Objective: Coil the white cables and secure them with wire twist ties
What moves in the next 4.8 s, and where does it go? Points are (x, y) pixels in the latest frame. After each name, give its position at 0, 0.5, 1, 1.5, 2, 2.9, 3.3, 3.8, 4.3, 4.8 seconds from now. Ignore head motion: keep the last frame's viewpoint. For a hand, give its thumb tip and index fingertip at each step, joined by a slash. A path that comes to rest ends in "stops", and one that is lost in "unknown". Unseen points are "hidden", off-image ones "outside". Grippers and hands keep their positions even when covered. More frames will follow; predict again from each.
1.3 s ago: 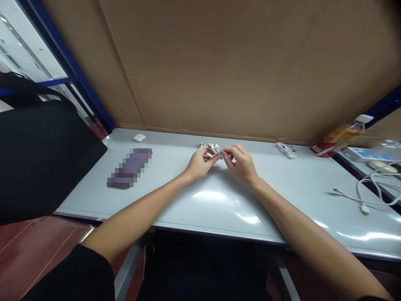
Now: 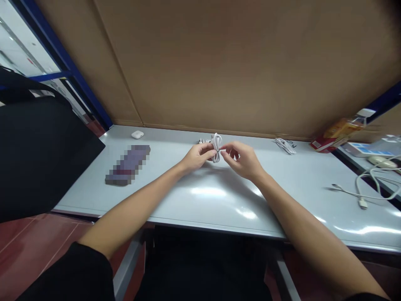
coiled white cable: (217, 148) (221, 157) (218, 150) (216, 150) (216, 151) (217, 151) (220, 171) (222, 169) (225, 166) (230, 169)
black wire twist tie: (219, 150) hidden hidden hidden hidden (218, 153) (224, 162) (227, 160) (241, 154) (250, 150)
left hand: (218, 150)/(221, 152) (221, 157)/(222, 157) (221, 156)/(223, 155) (220, 154)/(217, 151) (221, 154)/(212, 153) (216, 150)/(213, 150) (222, 163)/(213, 161) (218, 160)/(219, 157) (224, 170)/(224, 162) (230, 177)/(228, 169)
right hand: (224, 153)/(221, 152) (220, 156)/(224, 161) (219, 155)/(224, 162) (218, 154)/(223, 162) (218, 156)/(218, 160) (219, 155)/(221, 161) (227, 165)/(232, 169) (230, 163)/(232, 166) unknown

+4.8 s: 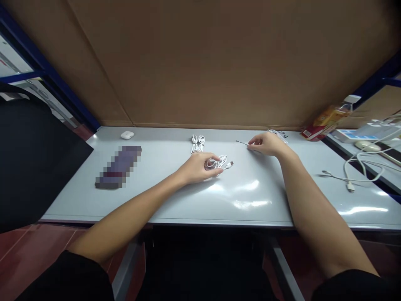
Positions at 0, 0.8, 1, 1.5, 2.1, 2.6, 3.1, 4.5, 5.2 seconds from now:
coiled white cable: (219, 163) (246, 171) (262, 170) (262, 167) stops
coiled white cable: (201, 144) (201, 144) (201, 144) (202, 144) (214, 155) (212, 153) (210, 151) (211, 144) (211, 150)
left hand: (223, 171)/(221, 163) (204, 153)/(206, 153) (197, 149)/(194, 148) (203, 152)/(199, 150) (213, 163)/(213, 167) (214, 153)/(209, 152) (210, 150)/(208, 145) (214, 148)/(211, 144) (210, 149)/(211, 150)
right hand: (249, 148)/(249, 148) (236, 171)/(232, 161) (251, 169)/(246, 157) (237, 155)/(241, 146) (220, 158)/(217, 159) (217, 153)/(215, 156) (215, 151)/(213, 154) (215, 146)/(217, 153) (217, 146)/(214, 153)

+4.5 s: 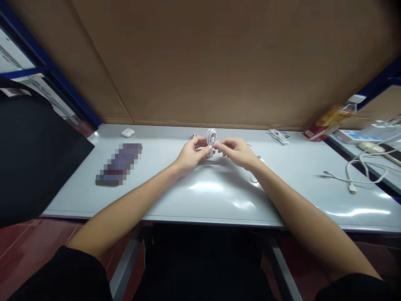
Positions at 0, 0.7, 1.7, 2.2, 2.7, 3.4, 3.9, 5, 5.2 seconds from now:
coiled white cable: (211, 142) (211, 148) (211, 147) (211, 148) (211, 145) (210, 160) stops
black wire twist tie: (213, 147) (213, 148) (213, 149) (212, 150) (213, 147) (214, 149) (216, 149) (238, 142) (237, 142)
left hand: (215, 147)/(211, 142) (211, 147)/(211, 149) (213, 148)/(214, 146) (214, 148)/(213, 148) (213, 148)/(212, 144) (215, 150)/(210, 150) (210, 156)/(207, 159) (217, 166)/(218, 161) (216, 163)/(218, 157)
right hand: (216, 144)/(217, 152) (218, 145)/(215, 152) (216, 149)/(215, 154) (216, 151)/(214, 154) (215, 149)/(215, 153) (216, 148)/(218, 151) (219, 145)/(220, 150) (246, 148)/(246, 150) (243, 147)/(243, 146)

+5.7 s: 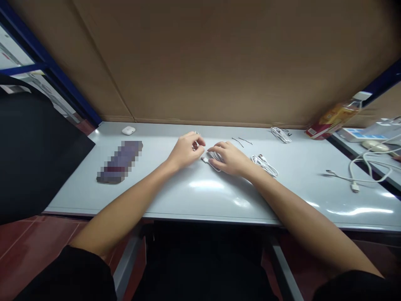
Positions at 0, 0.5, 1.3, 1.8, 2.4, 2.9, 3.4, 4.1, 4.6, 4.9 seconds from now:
coiled white cable: (214, 156) (246, 169) (251, 169) (253, 175) stops
coiled white cable: (197, 142) (197, 140) (195, 139) (209, 149) (208, 142) (214, 139) stops
black wire twist tie: (198, 139) (199, 139) (198, 139) (212, 149) (212, 144) (216, 146) (217, 144) (215, 141) stops
left hand: (201, 148)/(204, 148) (196, 145)/(191, 142) (199, 146)/(194, 145) (210, 160)/(203, 159) (216, 149)/(215, 148) (217, 147)/(215, 147) (216, 143)/(216, 147) (214, 141)/(213, 146) (213, 143)/(218, 137) (212, 139)/(216, 140)
right hand: (212, 159)/(208, 155) (240, 158)/(243, 158) (243, 167)/(231, 159) (216, 153)/(214, 150) (217, 145)/(214, 149) (220, 146)/(231, 153) (218, 144)/(219, 152) (220, 141)/(223, 146) (223, 142)/(224, 145) (221, 144)/(223, 148)

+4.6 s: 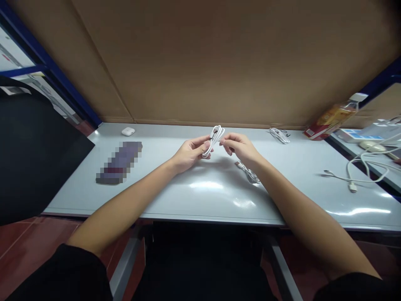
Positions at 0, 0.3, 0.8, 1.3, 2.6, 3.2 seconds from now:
coiled white cable: (214, 140) (212, 139) (208, 142) (207, 144) (206, 143) (217, 162)
black wire twist tie: (216, 140) (215, 140) (212, 141) (211, 140) (214, 143) (231, 145)
left hand: (212, 143)/(216, 137) (211, 140)/(215, 141) (209, 138)/(208, 144) (207, 134)/(205, 147) (208, 135)/(206, 144) (219, 161)/(221, 156)
right hand: (221, 142)/(222, 145) (220, 144)/(222, 148) (217, 146)/(220, 152) (217, 146)/(220, 152) (215, 145)/(217, 148) (236, 146)/(230, 142)

